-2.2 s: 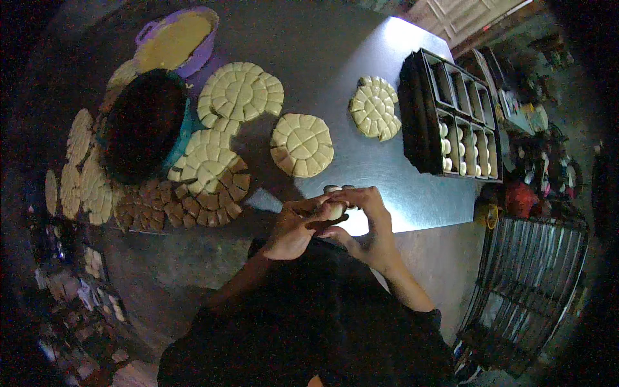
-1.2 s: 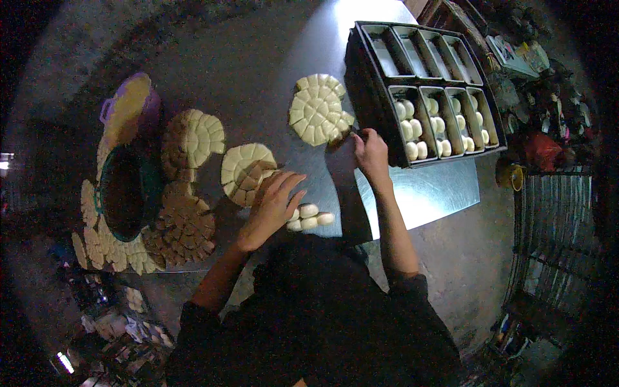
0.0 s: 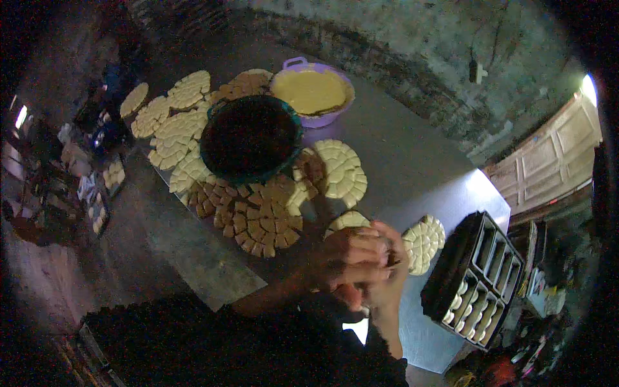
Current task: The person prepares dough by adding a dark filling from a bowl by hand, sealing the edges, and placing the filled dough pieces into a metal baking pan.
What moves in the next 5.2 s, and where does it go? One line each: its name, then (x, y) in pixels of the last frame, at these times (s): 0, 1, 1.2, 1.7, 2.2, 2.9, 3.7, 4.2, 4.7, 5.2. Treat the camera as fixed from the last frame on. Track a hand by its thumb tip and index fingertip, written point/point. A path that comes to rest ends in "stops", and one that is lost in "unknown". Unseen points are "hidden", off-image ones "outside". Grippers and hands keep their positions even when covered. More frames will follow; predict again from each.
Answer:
pale dough piece: hidden (330, 121) (317, 122) (294, 212) (353, 326) (383, 370) (385, 300) hidden hidden hidden
cluster of filled dough balls: (355, 297) (355, 297) (355, 297) (355, 297) (355, 297) (355, 297) (355, 297) (355, 299) (374, 303) (486, 238)
left hand: (368, 281)/(381, 252) (294, 191)/(304, 193) (266, 170)/(281, 168) (248, 203)/(269, 199) (344, 345)/(355, 326) (379, 382)/(391, 369) (356, 283)/(363, 271) (338, 304)/(356, 285) (368, 275)/(371, 275) (453, 263)/(451, 266)
right hand: (357, 257)/(373, 229) (315, 106)/(317, 108) (306, 109)/(305, 107) (291, 212)/(294, 202) (350, 357)/(355, 353) outside/(397, 386) (383, 304)/(390, 298) (357, 312)/(368, 294) (395, 294)/(374, 295) (482, 243)/(489, 235)

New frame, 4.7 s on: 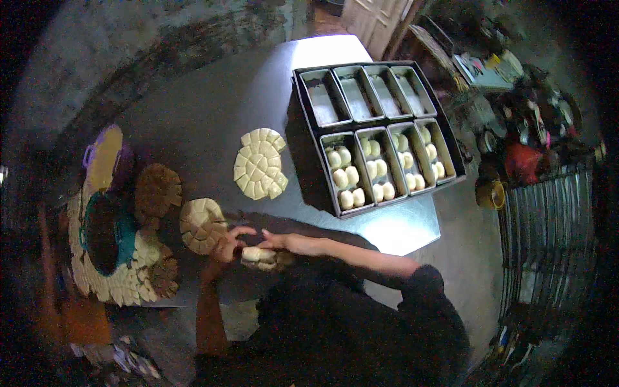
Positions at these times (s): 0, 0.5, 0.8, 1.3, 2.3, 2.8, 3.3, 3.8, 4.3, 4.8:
cluster of filled dough balls: (261, 256) (318, 90) (322, 106) (319, 103) (320, 101) (320, 101) (320, 101) (320, 101) (320, 101) hidden
pale dough piece: hidden hidden hidden hidden (269, 192) (266, 198) (265, 270) (347, 252) (206, 300) (106, 269)
left hand: (240, 238)/(248, 232) (287, 155)/(299, 155) (329, 126)/(325, 120) (351, 128)/(336, 122) (304, 214)/(303, 203) (239, 241)/(246, 236) (271, 265)/(275, 249) (269, 291)/(272, 283) (242, 294)/(217, 270) (131, 267)/(128, 256)
right hand: (261, 237)/(256, 250) (320, 99)/(325, 83) (325, 92)/(315, 88) (325, 90)/(313, 80) (319, 131)/(318, 123) (277, 195)/(280, 191) (288, 265)/(286, 238) (351, 242)/(350, 237) (232, 277)/(227, 260) (116, 273)/(109, 252)

